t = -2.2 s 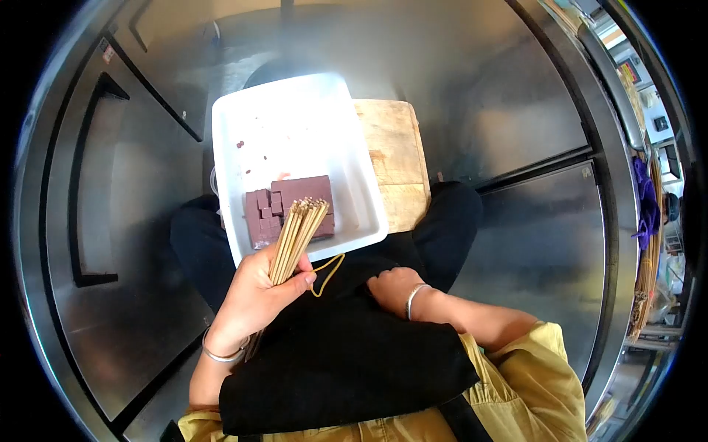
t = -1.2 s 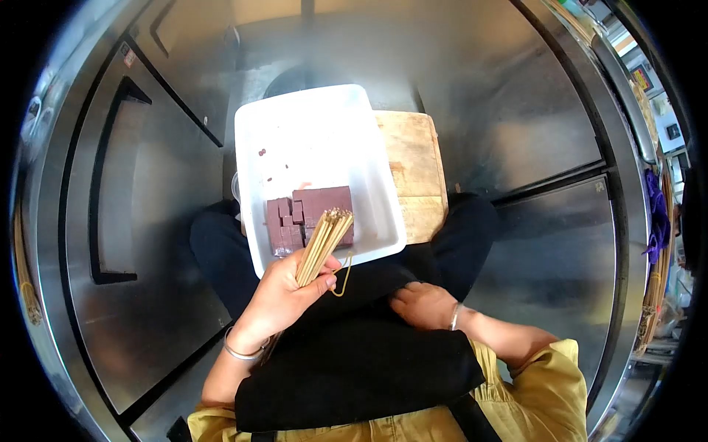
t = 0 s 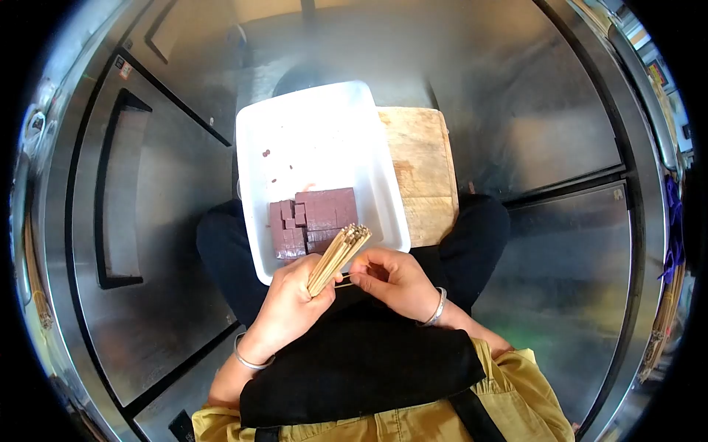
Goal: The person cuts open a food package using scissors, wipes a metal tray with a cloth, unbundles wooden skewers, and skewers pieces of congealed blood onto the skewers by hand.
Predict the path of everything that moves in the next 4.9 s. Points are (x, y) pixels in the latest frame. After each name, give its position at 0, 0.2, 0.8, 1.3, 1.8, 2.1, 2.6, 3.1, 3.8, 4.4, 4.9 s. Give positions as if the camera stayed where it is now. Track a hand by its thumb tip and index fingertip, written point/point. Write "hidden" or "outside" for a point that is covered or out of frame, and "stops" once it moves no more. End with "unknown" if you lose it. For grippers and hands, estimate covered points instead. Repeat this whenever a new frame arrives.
bundle of wooden skewers: (317, 283) (311, 287) (281, 301) (283, 312) (272, 281) (250, 282) (270, 320) (289, 300) (303, 305) (374, 235) (432, 230)
yellow rubber band: (345, 282) (339, 294) (402, 251) (361, 284) (300, 298) (286, 272) (348, 272) hidden hidden hidden hidden
left hand: (334, 282)/(335, 275) (326, 291)/(327, 281) (317, 286)/(305, 275) (316, 303)/(315, 289) (292, 278)/(283, 255) (280, 280)/(273, 270) (300, 307)/(293, 290) (316, 299)/(295, 284) (332, 305)/(319, 285) (446, 328)/(452, 318) (349, 275)/(361, 258)
right hand: (354, 281)/(351, 271) (352, 316)/(350, 318) (410, 248)/(378, 243) (363, 293)/(354, 263) (306, 316)/(310, 312) (341, 281)/(326, 286) (357, 243)/(329, 263) (409, 322)/(396, 309) (379, 330)/(367, 318) (347, 203)/(330, 214) (424, 198)/(415, 205)

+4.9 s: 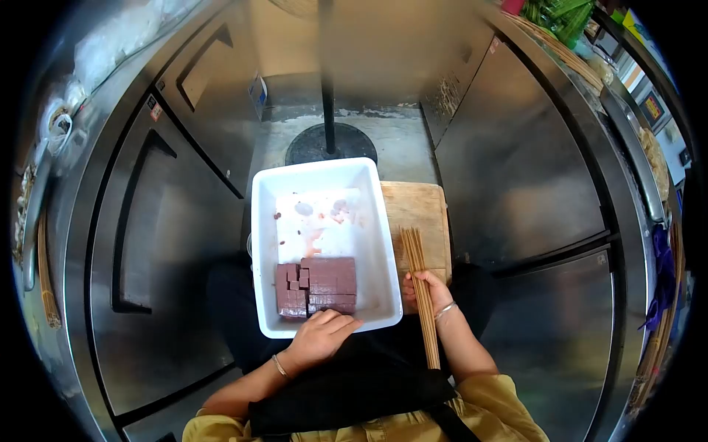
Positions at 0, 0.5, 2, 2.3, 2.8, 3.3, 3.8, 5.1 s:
bundle of wooden skewers: (424, 298) (440, 304) (430, 301) (433, 295) (431, 278) (426, 284) stops
left hand: (346, 334)/(358, 321) (313, 301)/(313, 282) (261, 253)/(257, 240) (280, 259)/(278, 239) (310, 241)/(338, 242) (350, 267)/(351, 257) (359, 272)/(356, 265) (341, 304)/(343, 296)
right hand: (418, 270)/(410, 276) (435, 273)/(434, 277) (423, 288)/(416, 289) (429, 282)/(417, 275) (423, 261)/(412, 255) (412, 264)/(408, 259) stops

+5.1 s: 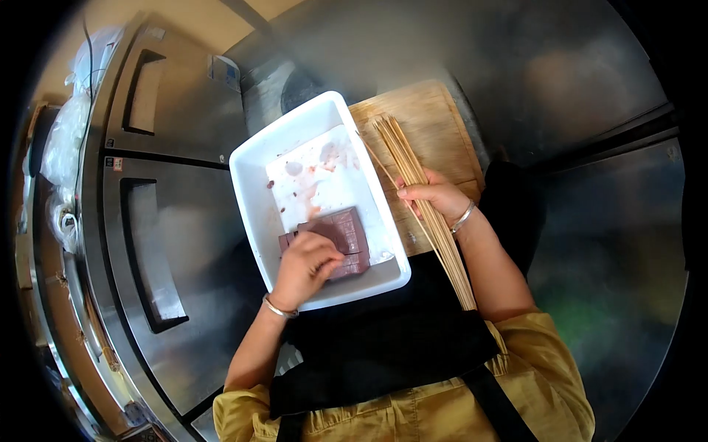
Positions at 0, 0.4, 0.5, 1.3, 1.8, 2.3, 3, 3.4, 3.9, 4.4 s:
bundle of wooden skewers: (430, 212) (431, 215) (430, 215) (430, 213) (427, 214) (429, 213) (420, 255) (374, 285) stops
single wooden skewer: (405, 199) (405, 200) (404, 200) (403, 196) (402, 196) (402, 196) (408, 282) (348, 291) stops
small congealed blood piece: hidden hidden hidden hidden hidden (297, 220) (287, 210) (272, 232) (267, 239) (276, 240)
left hand: (336, 261)/(334, 253) (349, 278)/(351, 268) (349, 277)/(351, 268) (289, 231)/(291, 221) (304, 234)/(306, 222) (300, 221)/(303, 209) (271, 210)/(282, 199) (253, 227)/(265, 214) (251, 235)/(258, 223) (263, 238)/(263, 227)
right hand: (400, 193)/(398, 184) (400, 194)/(400, 186) (400, 194)/(399, 186) (399, 194)/(399, 185) (398, 193)/(398, 184) (399, 194)/(399, 184) (396, 272)/(395, 250) (360, 311)/(360, 285) (355, 314)/(353, 287) (356, 310)/(356, 282)

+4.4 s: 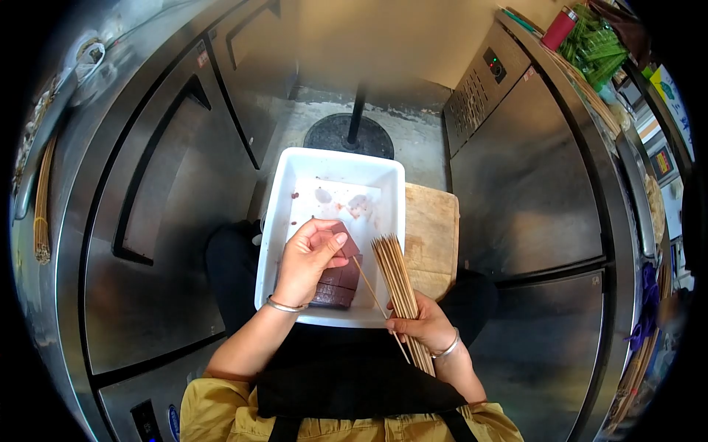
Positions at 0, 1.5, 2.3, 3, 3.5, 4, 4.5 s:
bundle of wooden skewers: (406, 307) (442, 304) stops
single wooden skewer: (381, 308) (424, 310) stops
small congealed blood piece: (345, 244) (411, 260) stops
left hand: (342, 236)/(341, 227) (325, 246)/(327, 242) (328, 249)/(328, 245) (321, 241)/(317, 239) (327, 250)/(328, 244) (319, 238)/(315, 238) (327, 251)/(329, 245)
right hand: (387, 325)/(389, 304) (435, 299)/(434, 293) (433, 294)/(431, 291) (432, 292)/(431, 287) stops

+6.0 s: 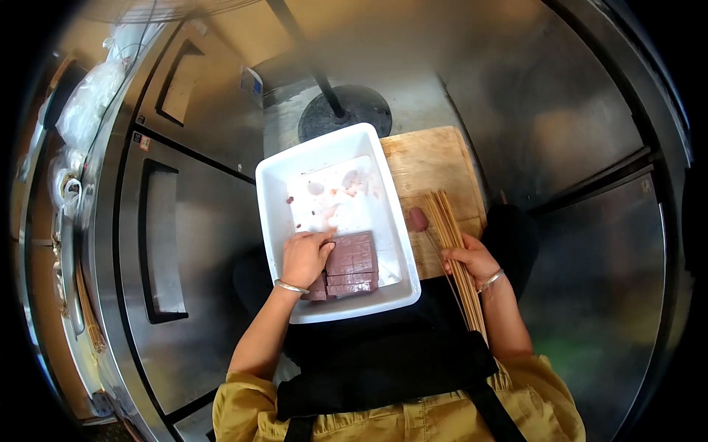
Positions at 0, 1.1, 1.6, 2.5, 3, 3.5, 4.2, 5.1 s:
left hand: (331, 245)/(333, 236) (370, 239)/(371, 235) (312, 284)/(308, 281) (307, 246)/(316, 237) (319, 248)/(325, 238) (320, 246)/(326, 239) (319, 247)/(327, 233) (371, 243)/(373, 241)

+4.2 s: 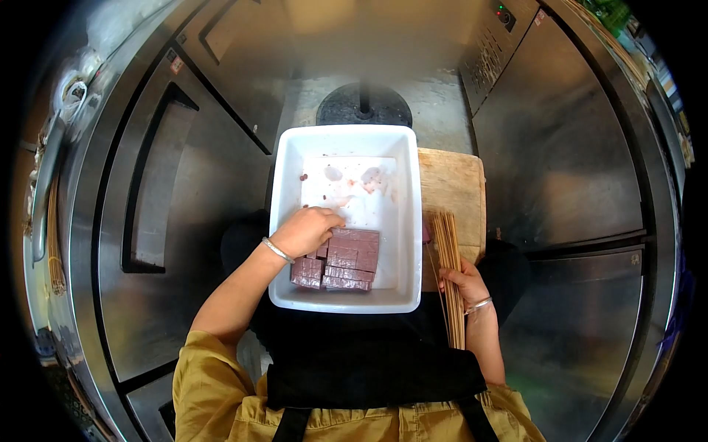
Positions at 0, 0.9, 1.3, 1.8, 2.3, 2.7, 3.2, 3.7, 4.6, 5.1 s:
bundle of wooden skewers: (451, 282) (451, 282) (453, 282) (452, 282) (452, 284) (452, 284) (451, 284) (450, 286) (465, 286) (468, 285)
single wooden skewer: (438, 286) (437, 283) (438, 283) (439, 281) (440, 284) (439, 283) (438, 284) (437, 286) (451, 288) (453, 286)
small congealed blood piece: (426, 232) (426, 231) (427, 230) (428, 229) (427, 231) (428, 232) (427, 233) (426, 233) (437, 231) (442, 229)
congealed blood slice: hidden hidden hidden (361, 225) (358, 223) (357, 220) (386, 229) (389, 230) (422, 195) (437, 199)
left hand: (330, 234)/(342, 222) (385, 244)/(385, 242) (385, 240)/(383, 238) (367, 214)/(372, 203) (356, 233)/(353, 219) (357, 214)/(361, 207) (384, 235)/(389, 223) (389, 237)/(389, 227) (418, 185)/(425, 178) (438, 197)/(442, 189)
right hand: (442, 271)/(441, 258) (441, 270)/(441, 261) (442, 269)/(442, 261) (441, 270)/(440, 258) (442, 271)/(441, 261) (442, 272)/(440, 260) (440, 273)/(438, 260) (438, 272)/(438, 262) (455, 276)/(450, 260) (459, 273)/(453, 259)

